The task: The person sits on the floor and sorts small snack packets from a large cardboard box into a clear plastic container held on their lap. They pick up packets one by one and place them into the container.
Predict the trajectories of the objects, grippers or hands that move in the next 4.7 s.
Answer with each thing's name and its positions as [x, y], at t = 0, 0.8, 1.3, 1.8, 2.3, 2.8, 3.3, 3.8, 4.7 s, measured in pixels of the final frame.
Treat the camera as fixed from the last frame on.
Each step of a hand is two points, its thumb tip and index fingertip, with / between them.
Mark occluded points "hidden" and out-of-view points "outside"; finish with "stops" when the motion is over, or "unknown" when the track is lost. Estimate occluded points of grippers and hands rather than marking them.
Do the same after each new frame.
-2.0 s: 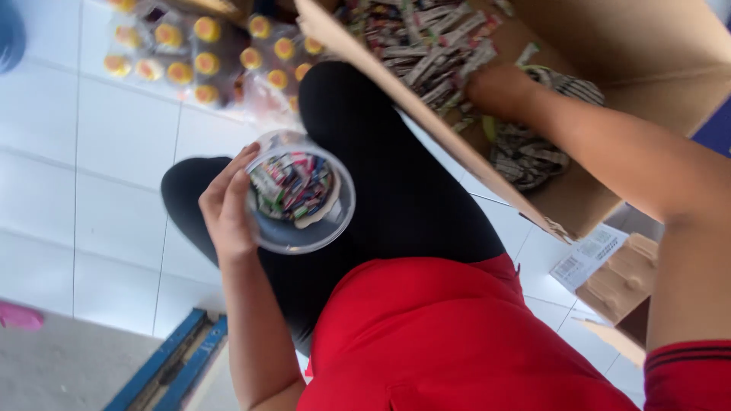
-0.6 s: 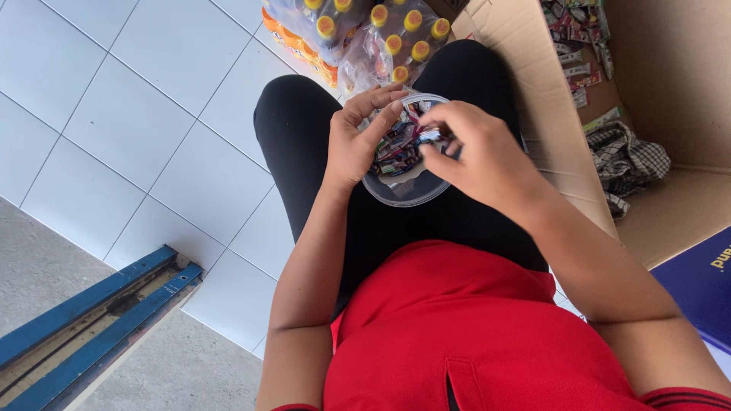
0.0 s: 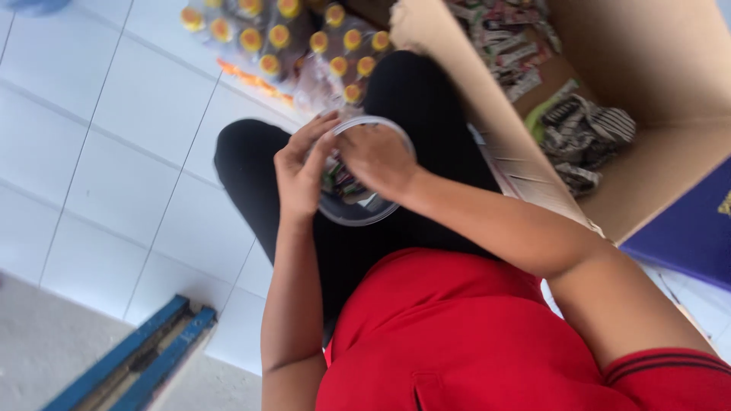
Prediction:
blue and white snack packet: hidden hidden [580, 19] hidden hidden hidden hidden [342, 166] hidden
right hand: [343, 153]/[338, 136] [509, 97]/[501, 79] [577, 36]/[575, 25] [345, 172]/[343, 162] [320, 149]/[318, 138] [319, 146]/[318, 138] [359, 158]/[353, 150] [350, 172]/[351, 149] [325, 161]/[311, 147]

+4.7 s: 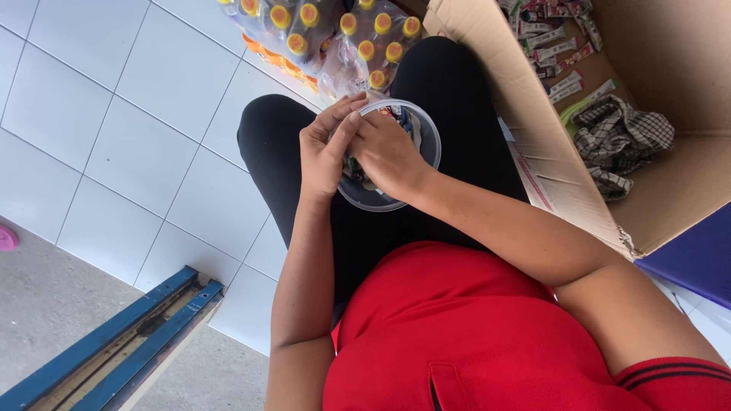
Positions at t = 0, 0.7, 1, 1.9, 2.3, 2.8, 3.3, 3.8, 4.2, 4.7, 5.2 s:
pink and white snack packet: [565, 87] [565, 87] [565, 87] [565, 87] [565, 87] [565, 87] [565, 87] [598, 37] hidden hidden hidden
right hand: [356, 149]/[344, 134] [446, 156]/[443, 150] [599, 91]/[579, 82] [525, 144]/[514, 128] [382, 139]/[379, 131] [406, 145]/[397, 123] [562, 111]/[558, 85] [631, 56]/[627, 35] [404, 141]/[400, 135] [377, 134]/[376, 123] [372, 144]/[374, 132]

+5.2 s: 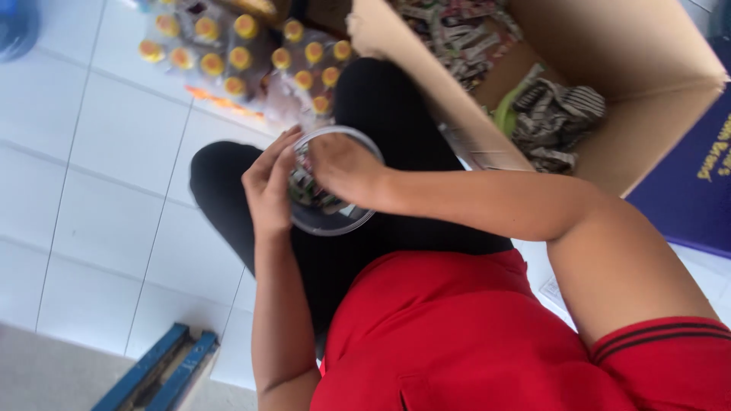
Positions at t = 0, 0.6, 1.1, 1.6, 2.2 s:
red and white snack packet: [498, 51] [507, 34] [520, 9] hidden hidden
right hand: [318, 167]/[317, 155] [510, 58]/[501, 35] [539, 29]/[533, 13] [299, 166]/[299, 167] [297, 179]/[299, 177]

